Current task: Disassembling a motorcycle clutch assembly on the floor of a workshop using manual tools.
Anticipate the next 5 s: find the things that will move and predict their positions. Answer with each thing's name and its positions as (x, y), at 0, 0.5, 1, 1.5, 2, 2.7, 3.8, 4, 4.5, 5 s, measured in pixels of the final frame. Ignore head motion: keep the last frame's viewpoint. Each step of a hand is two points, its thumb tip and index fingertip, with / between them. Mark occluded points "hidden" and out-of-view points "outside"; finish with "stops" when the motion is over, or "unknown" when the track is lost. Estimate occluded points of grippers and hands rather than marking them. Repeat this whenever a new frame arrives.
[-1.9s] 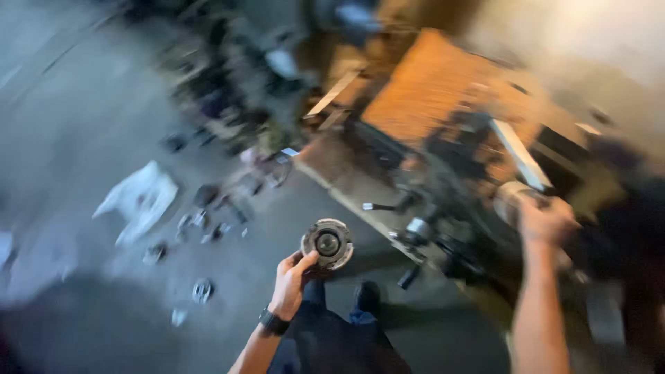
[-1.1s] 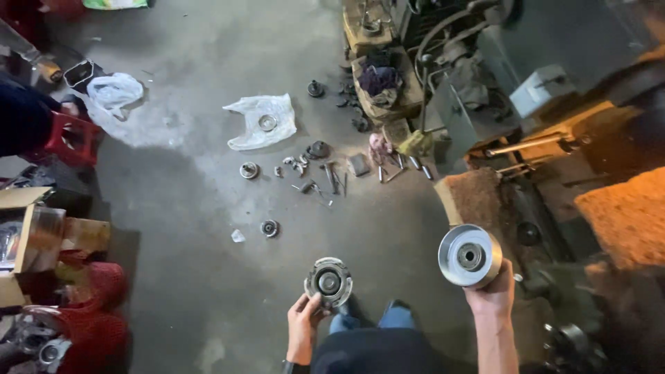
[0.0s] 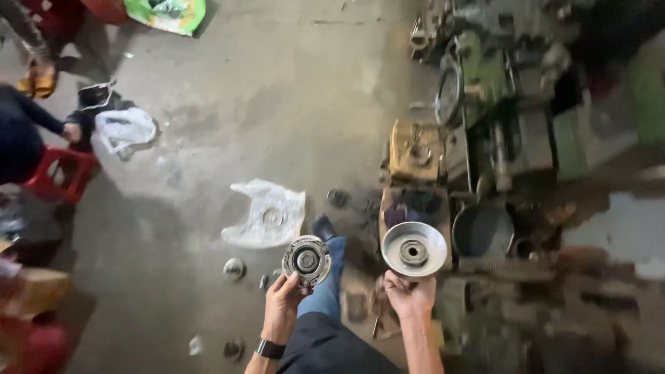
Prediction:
round clutch shoe assembly: (306, 261) (285, 35) outside outside outside outside outside outside outside outside
shiny clutch bell with shaft: (414, 250) (354, 15) outside outside outside outside outside outside outside outside
left hand: (292, 273)/(301, 268) (275, 41)/(280, 44) outside outside outside outside outside outside outside outside
right hand: (421, 257)/(417, 258) (363, 25)/(356, 22) outside outside outside outside outside outside outside outside

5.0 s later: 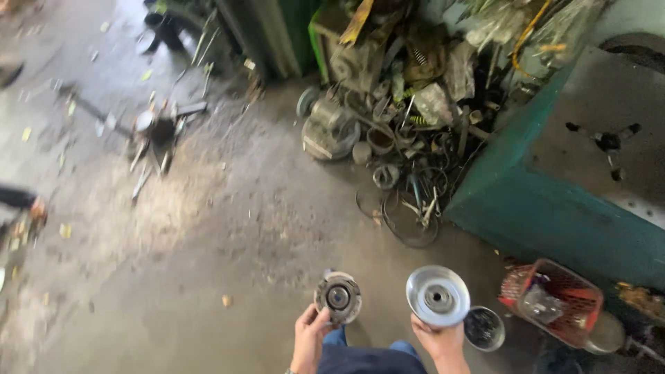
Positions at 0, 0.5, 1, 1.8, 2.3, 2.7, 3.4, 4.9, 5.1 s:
round clutch shoe assembly: (338, 297) (331, 196) (332, 147) (310, 124) (336, 157) (341, 152) (340, 146) stops
shiny clutch bell with shaft: (437, 296) (382, 224) (347, 176) (333, 179) stops
left hand: (324, 308)/(329, 301) (322, 198)/(326, 199) (327, 149)/(327, 153) (304, 127)/(307, 126) (328, 146)/(329, 148) (334, 155)/(336, 151) (334, 146)/(335, 145) stops
right hand: (451, 294)/(443, 294) (402, 230)/(392, 229) (350, 176)/(356, 176) (326, 128)/(323, 128) (339, 158)/(336, 158) (352, 147)/(348, 146) (344, 142)/(345, 142) stops

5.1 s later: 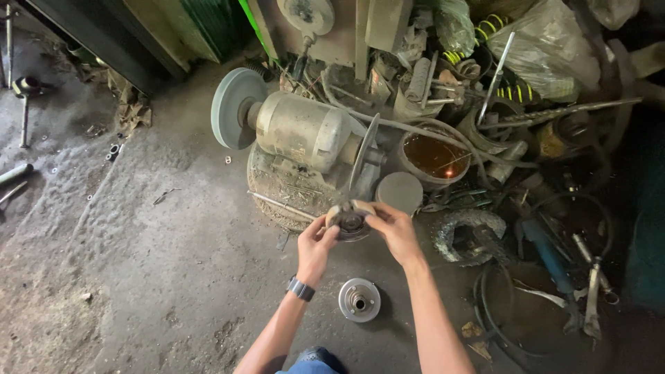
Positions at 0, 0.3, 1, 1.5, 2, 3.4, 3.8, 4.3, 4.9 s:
round clutch shoe assembly: (350, 220) (359, 235) (357, 215) (354, 213) (353, 213) (355, 216) (354, 214) (353, 213) (377, 236)
left hand: (335, 227)/(332, 216) (349, 228)/(345, 215) (341, 219)/(342, 212) (338, 216)/(339, 209) (337, 216)/(338, 210) (340, 219)/(339, 210) (339, 217)/(339, 209) (338, 216)/(338, 208) (347, 235)/(347, 233)
right hand: (370, 216)/(366, 204) (366, 234)/(363, 217) (372, 211)/(368, 204) (369, 207)/(367, 203) (368, 206)/(365, 201) (368, 208)/(367, 199) (367, 205)/(367, 198) (365, 204)/(364, 197) (413, 224)/(383, 211)

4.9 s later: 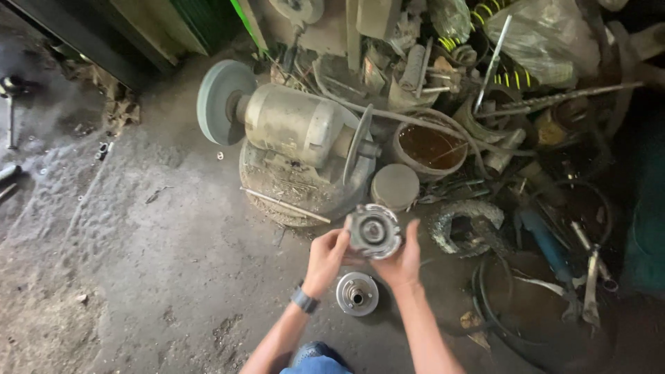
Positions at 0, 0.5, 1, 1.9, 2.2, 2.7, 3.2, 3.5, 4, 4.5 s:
round clutch shoe assembly: (373, 232) (420, 233) (423, 222) hidden hidden hidden hidden hidden hidden hidden
left hand: (342, 231)/(342, 230) (284, 166)/(282, 164) (355, 311)/(351, 298) unknown
right hand: (409, 219)/(378, 206) (464, 219)/(417, 199) (459, 217)/(421, 196) unknown

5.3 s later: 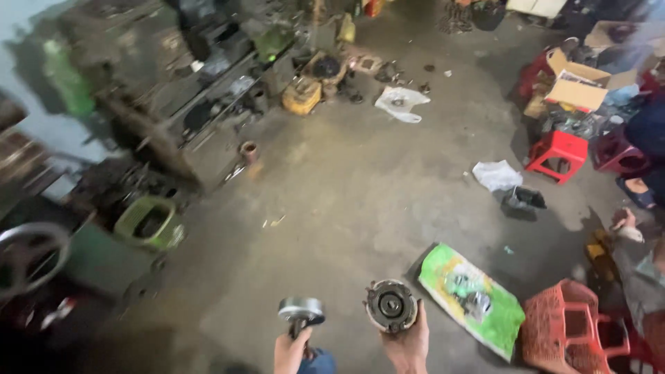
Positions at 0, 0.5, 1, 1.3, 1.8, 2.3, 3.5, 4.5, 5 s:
round clutch shoe assembly: (391, 305) (424, 180) (472, 78) (492, 39) (527, 5) outside outside (392, 14) (386, 31)
shiny clutch bell with shaft: (300, 313) (352, 175) (423, 91) (436, 64) (484, 12) outside outside (405, 46) (391, 88)
left hand: (308, 330)/(307, 334) (360, 181)/(358, 185) (423, 100)/(422, 106) (438, 72)/(436, 77) (484, 20)/(483, 24) outside/(492, 3) outside (407, 46)/(408, 47) (390, 90)/(392, 92)
right hand: (421, 304)/(396, 290) (448, 172)/(425, 170) (489, 73)/(471, 72) (507, 34)/(492, 35) outside/(526, 1) outside outside (386, 14)/(392, 19) unknown

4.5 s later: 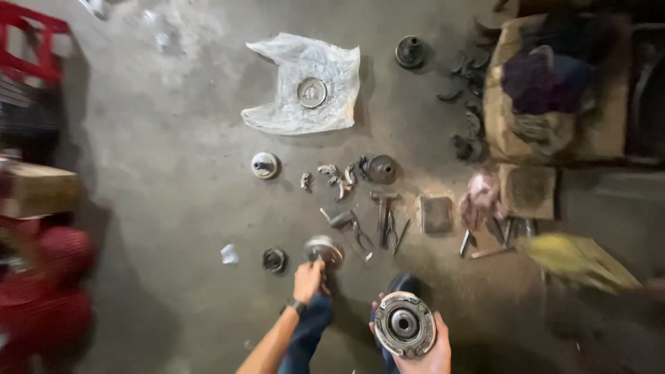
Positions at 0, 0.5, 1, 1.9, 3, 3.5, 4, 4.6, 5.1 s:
round clutch shoe assembly: (404, 323) (406, 269) (407, 234) outside hidden hidden outside outside hidden
shiny clutch bell with shaft: (323, 252) (327, 106) (347, 115) stops
left hand: (320, 262)/(318, 271) (331, 114)/(324, 110) (331, 131)/(327, 124) outside unknown

